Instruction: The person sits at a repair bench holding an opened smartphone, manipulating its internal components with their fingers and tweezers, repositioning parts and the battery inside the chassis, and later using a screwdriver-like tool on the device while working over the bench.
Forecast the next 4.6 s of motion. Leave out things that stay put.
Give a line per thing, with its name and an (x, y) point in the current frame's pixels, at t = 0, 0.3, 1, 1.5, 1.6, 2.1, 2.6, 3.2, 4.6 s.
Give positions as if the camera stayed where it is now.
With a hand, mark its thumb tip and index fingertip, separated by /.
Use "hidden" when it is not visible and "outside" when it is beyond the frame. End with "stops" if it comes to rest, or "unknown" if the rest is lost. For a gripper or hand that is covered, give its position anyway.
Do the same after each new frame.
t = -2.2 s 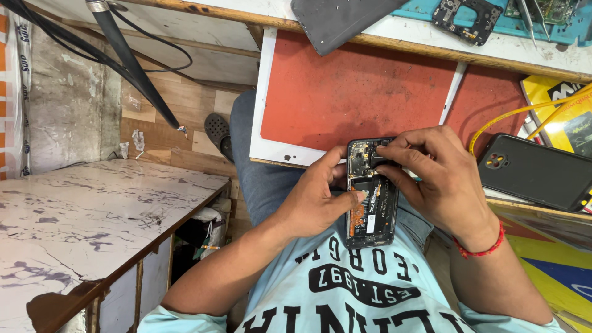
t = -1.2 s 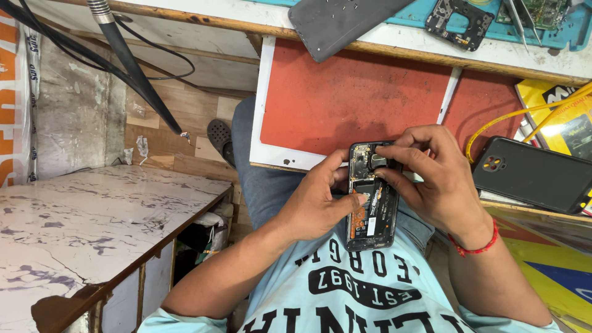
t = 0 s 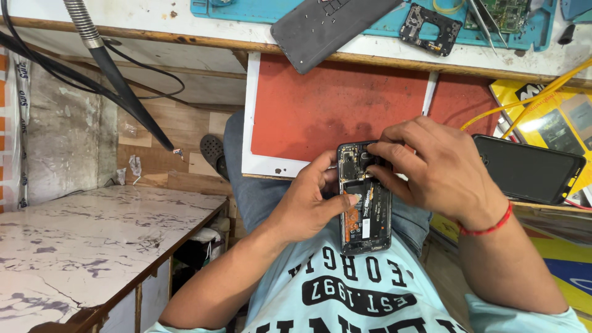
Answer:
opened smartphone with exposed internals: (365, 197) (365, 193) (364, 207) (366, 210) (366, 211) (366, 214) (365, 216) (364, 215) (364, 204)
left hand: (356, 199)/(358, 160) (357, 192)/(357, 153) (351, 211)/(353, 169) (355, 212)/(357, 174) (355, 208)/(355, 185) (351, 182)/(354, 176) (352, 184)/(352, 176) (354, 177)/(350, 176) (348, 185)/(352, 171)
right hand: (375, 169)/(376, 149) (376, 165)/(376, 143) (407, 163)/(411, 125) (373, 176)/(378, 140) (372, 179)/(382, 144) (377, 184)/(391, 151) (376, 187)/(389, 154) (372, 187)/(386, 154) (397, 180)/(383, 143)

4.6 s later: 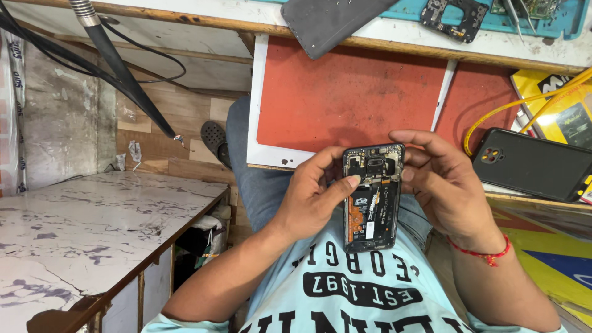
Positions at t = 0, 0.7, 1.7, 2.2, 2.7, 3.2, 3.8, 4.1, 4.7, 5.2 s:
opened smartphone with exposed internals: (372, 197) (374, 198) (373, 199) (374, 200) (377, 199) (377, 198) (373, 196) (369, 183) (364, 179) (362, 190)
left hand: (357, 178)/(361, 163) (360, 180)/(364, 165) (357, 177)/(364, 165) (359, 182)/(365, 168) (363, 180)/(368, 167) (364, 181)/(369, 168) (355, 180)/(364, 161) (348, 160)/(356, 141) (350, 150)/(356, 143) (344, 159)/(351, 153)
right hand: (407, 173)/(394, 134) (392, 176)/(394, 139) (395, 179)/(394, 136) (388, 179)/(399, 138) (390, 182)/(401, 138) (382, 181)/(399, 138) (393, 185)/(403, 128) (396, 145)/(391, 115) (394, 136)/(376, 124) (387, 159)/(384, 124)

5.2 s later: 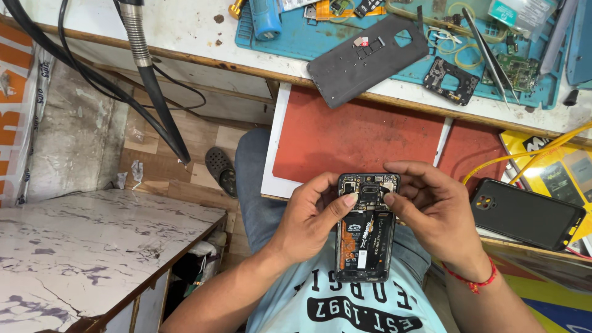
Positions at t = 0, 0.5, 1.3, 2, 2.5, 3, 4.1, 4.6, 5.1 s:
opened smartphone with exposed internals: (366, 227) (367, 227) (366, 207) (368, 207) (367, 213) (367, 217) (375, 231) stops
left hand: (352, 196)/(358, 191) (355, 199)/(359, 193) (362, 187)/(366, 175) (362, 185)/(366, 178) (361, 190)/(363, 183) (360, 191)/(363, 185) (366, 203)/(368, 198) stops
right hand: (390, 199)/(388, 166) (383, 207)/(381, 168) (378, 188)/(375, 164) (380, 187)/(376, 165) (380, 193)/(378, 171) (381, 194)/(377, 172) (385, 212)/(384, 176) (384, 218)/(385, 180) (375, 216)/(380, 182)

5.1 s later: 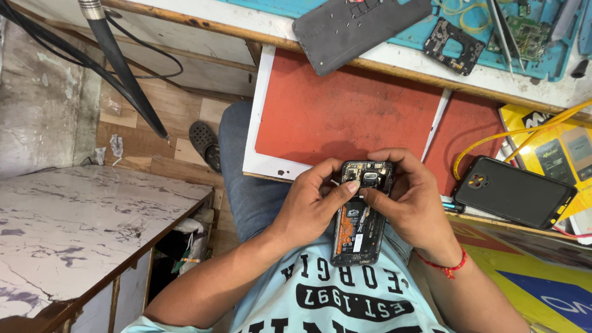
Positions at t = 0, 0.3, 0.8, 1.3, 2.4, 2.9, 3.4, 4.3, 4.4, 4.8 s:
opened smartphone with exposed internals: (362, 213) (360, 213) (362, 215) (370, 211) (365, 203) (360, 205) (359, 206) (359, 206) (360, 205) (359, 200)
left hand: (355, 186)/(357, 180) (354, 174)/(352, 156) (355, 177)/(357, 160) (365, 196)/(361, 187) (348, 180)/(355, 176) (366, 208)/(348, 177) stops
right hand: (364, 194)/(371, 159) (365, 196)/(369, 157) (370, 206)/(372, 160) (380, 185)/(382, 167) (386, 199)/(395, 143) (377, 207)/(392, 148) (380, 201)/(392, 152) (381, 199)/(393, 159) (385, 201)/(394, 158) (378, 188)/(392, 152)

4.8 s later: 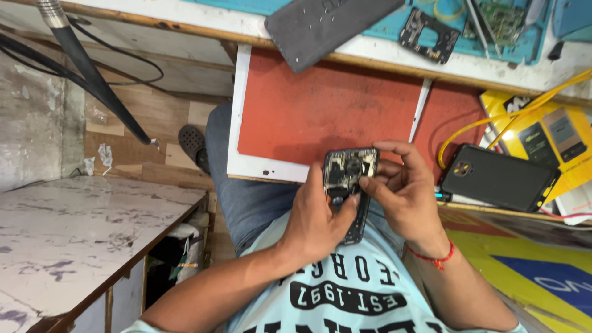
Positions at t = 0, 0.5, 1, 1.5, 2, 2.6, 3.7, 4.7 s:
opened smartphone with exposed internals: (348, 195) (350, 198) (346, 198) (346, 199) (344, 198) (341, 192) (336, 159) (338, 136)
left hand: (354, 199)/(337, 173) (339, 191)/(341, 182) (336, 189)/(339, 179) (337, 190)/(340, 178) (336, 187)/(338, 180) (332, 179)/(337, 167) (319, 146)/(326, 134) (338, 154)/(342, 145)
right hand: (366, 182)/(377, 145) (368, 192)/(382, 147) (352, 187)/(373, 143) (350, 187)/(373, 145) (349, 186)/(370, 143) (341, 176)/(362, 138) (356, 170)/(352, 143) (352, 176)/(359, 144)

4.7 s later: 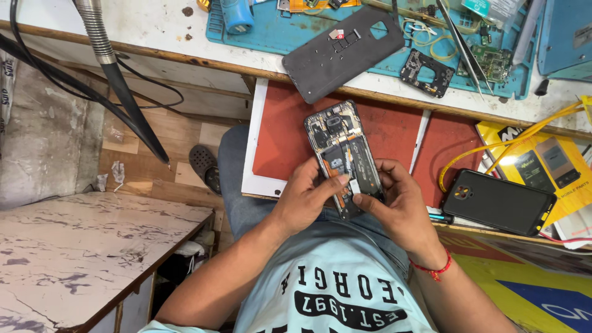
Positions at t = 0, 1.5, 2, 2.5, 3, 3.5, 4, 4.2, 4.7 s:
opened smartphone with exposed internals: (345, 159) (355, 187) (355, 188) (349, 178) (339, 160) (342, 150) stops
left hand: (345, 176)/(348, 168) (345, 200)/(343, 197) (344, 201)/(346, 196) (347, 187)/(349, 183) (341, 169)/(342, 165) (336, 178)/(323, 150) (308, 159)/(304, 151) (305, 141)/(294, 125) (310, 149)/(301, 131)
right hand: (358, 198)/(364, 167) (363, 167)/(368, 133) (361, 170)/(367, 135) (362, 169)/(370, 129) (341, 204)/(365, 143) (359, 190)/(366, 130) (357, 188)/(365, 143) (353, 189)/(359, 144) (361, 182)/(377, 133)

